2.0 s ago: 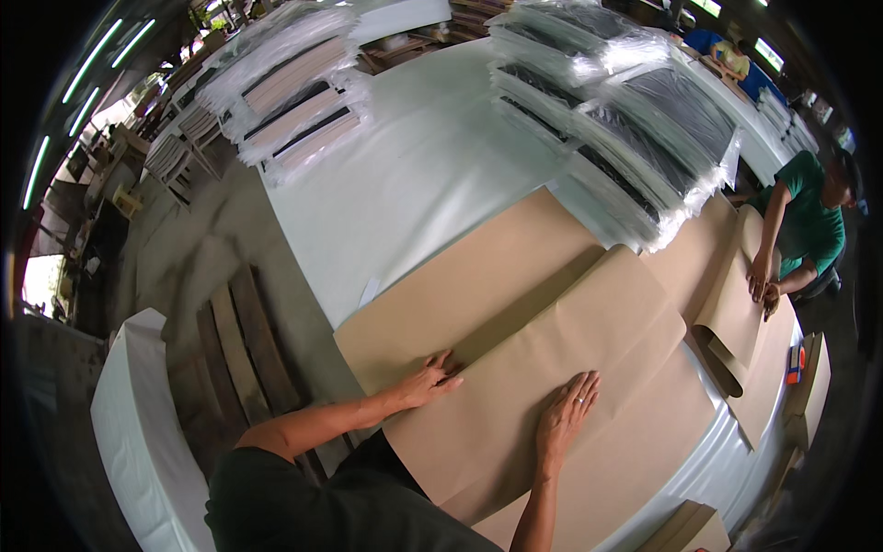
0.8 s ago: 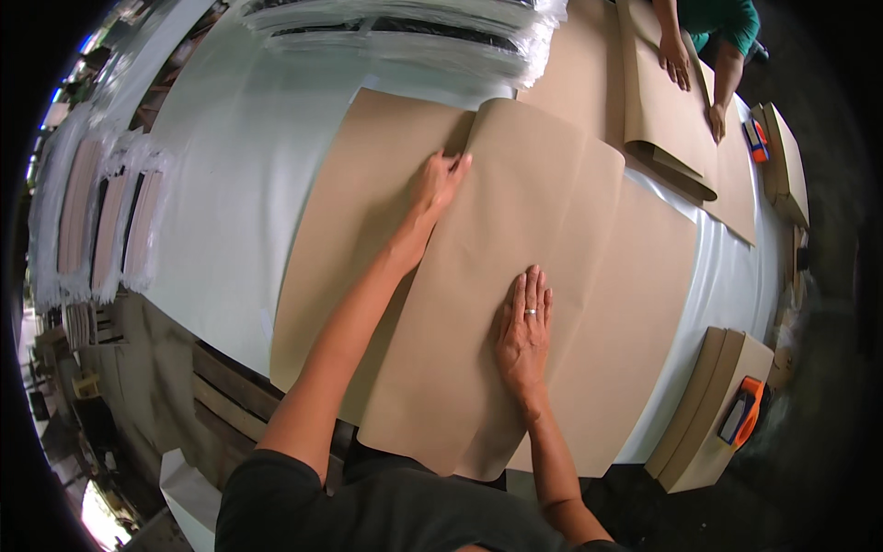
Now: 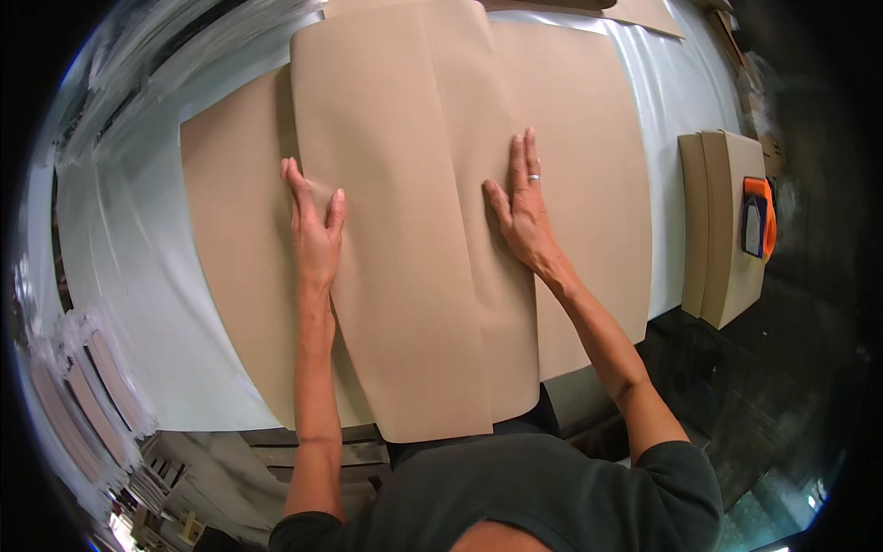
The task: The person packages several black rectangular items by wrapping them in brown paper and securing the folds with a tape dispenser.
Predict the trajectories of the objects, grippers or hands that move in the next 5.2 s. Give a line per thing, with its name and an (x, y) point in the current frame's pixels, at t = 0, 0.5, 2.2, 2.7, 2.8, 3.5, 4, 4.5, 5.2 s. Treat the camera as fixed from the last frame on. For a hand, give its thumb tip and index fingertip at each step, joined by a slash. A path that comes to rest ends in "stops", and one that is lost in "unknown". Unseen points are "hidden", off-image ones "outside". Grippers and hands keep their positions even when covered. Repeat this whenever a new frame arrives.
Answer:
brown paper-wrapped package: (417, 207) (419, 211) (432, 213) (429, 217) (425, 212) (422, 205) (401, 221) (414, 242) (414, 242)
orange and blue tape dispenser: (759, 218) (759, 218) (463, 187) (492, 336) (502, 408) (492, 308) (469, 151) (593, 260) (594, 297)
left hand: (339, 190)/(298, 156) (404, 162)/(403, 118) (424, 110)/(444, 78) (425, 109)/(446, 78) (423, 108)/(445, 76) (412, 107)/(431, 69) (393, 91)/(400, 46) (493, 163)/(518, 118) (520, 258)/(546, 218)
right hand: (488, 182)/(517, 135) (472, 191)/(470, 146) (435, 130)/(446, 127) (473, 316)/(495, 274) (483, 395)/(508, 352) (487, 335)/(540, 257) (447, 182)/(503, 124) (565, 265)/(572, 247) (548, 323)/(563, 306)

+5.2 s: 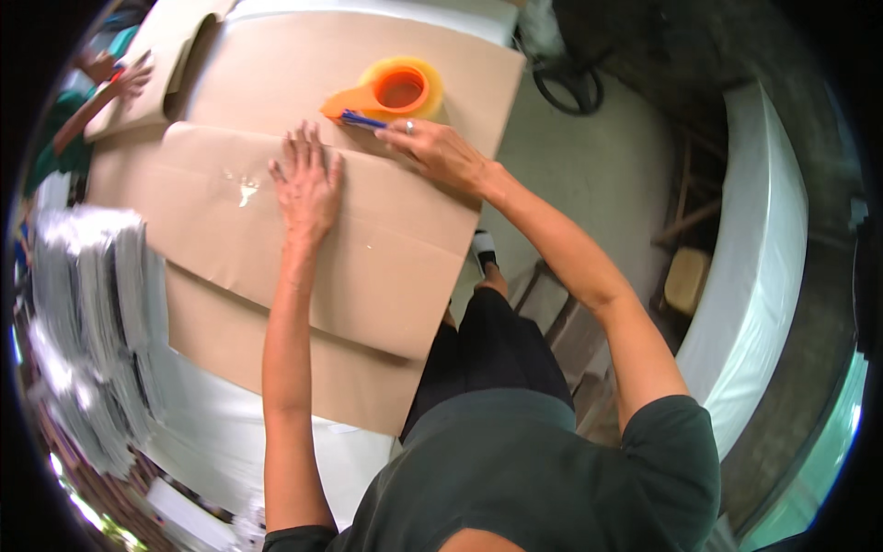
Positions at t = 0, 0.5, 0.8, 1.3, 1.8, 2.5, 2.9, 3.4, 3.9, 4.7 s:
orange and blue tape dispenser: (386, 99) (426, 6) (440, 11) stops
left hand: (338, 156)/(311, 124) (320, 159)/(287, 140) (300, 212)/(267, 194) (361, 156)/(356, 123) (373, 160)/(372, 125) (414, 199)/(406, 204) (412, 196)/(423, 186) (473, 277)/(451, 250) (480, 362)/(484, 336) (346, 262)/(344, 227)
right hand: (394, 153)/(381, 133) (414, 50)/(418, 21) (365, 128)/(352, 99) (418, 184)/(402, 159) (409, 296)/(412, 267) (421, 260)/(463, 217) (424, 217)/(426, 187) (434, 213)/(424, 194) (393, 287)/(394, 254) (411, 331)/(403, 320)

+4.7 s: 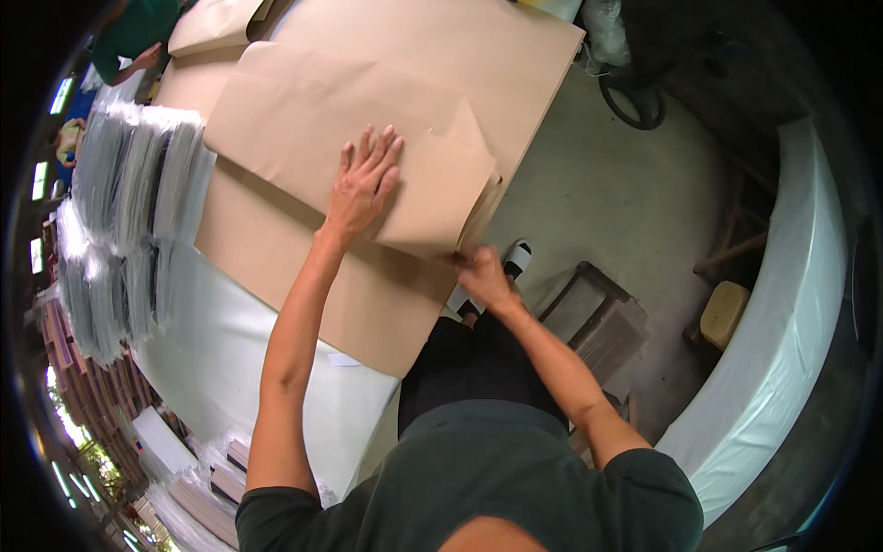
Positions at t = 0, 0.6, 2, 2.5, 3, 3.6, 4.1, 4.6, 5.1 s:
brown paper-wrapped package: (352, 145) (351, 149) (356, 142) (344, 138) (368, 140) (372, 147) (368, 148) stops
left hand: (396, 170)/(401, 138) (393, 236)/(385, 188) (393, 233)/(378, 196) (391, 190)/(389, 158) (398, 167)/(388, 139) (395, 172)/(382, 142) (409, 167)/(369, 141) (418, 200)/(385, 152) (417, 201)/(380, 151)
right hand: (444, 261)/(438, 249) (483, 231)/(483, 214) (456, 210)/(455, 238) (433, 103)/(457, 119) (495, 127)/(494, 123) (545, 199)/(538, 193) (427, 179)/(379, 148) (450, 149)/(395, 132) (476, 172)/(432, 135)

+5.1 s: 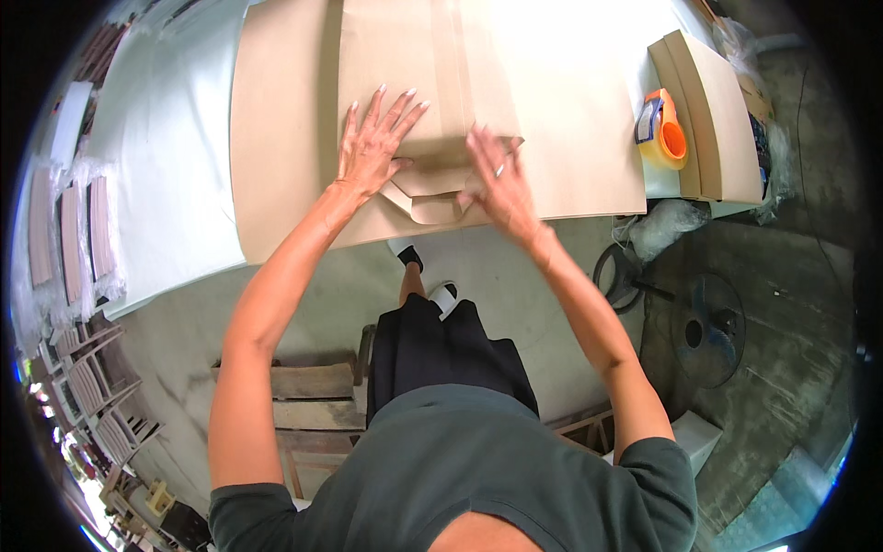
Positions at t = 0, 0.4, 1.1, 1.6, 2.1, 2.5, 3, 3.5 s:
brown paper-wrapped package: (425, 86) (430, 82) (432, 70) (418, 55) (425, 59) (425, 55) stops
left hand: (406, 161)/(430, 103) (406, 160)/(431, 101) (407, 161)/(431, 102) (370, 173)/(404, 119) (392, 178)/(412, 133) (412, 164)/(409, 125) (391, 135)/(389, 111) (402, 138)/(356, 149)
right hand: (463, 193)/(472, 138) (379, 256)/(388, 195) (479, 189)/(454, 175) (467, 153)/(464, 156) (466, 147)/(462, 150) (460, 150)/(469, 140) (454, 142)/(468, 135) (467, 123)/(435, 120)

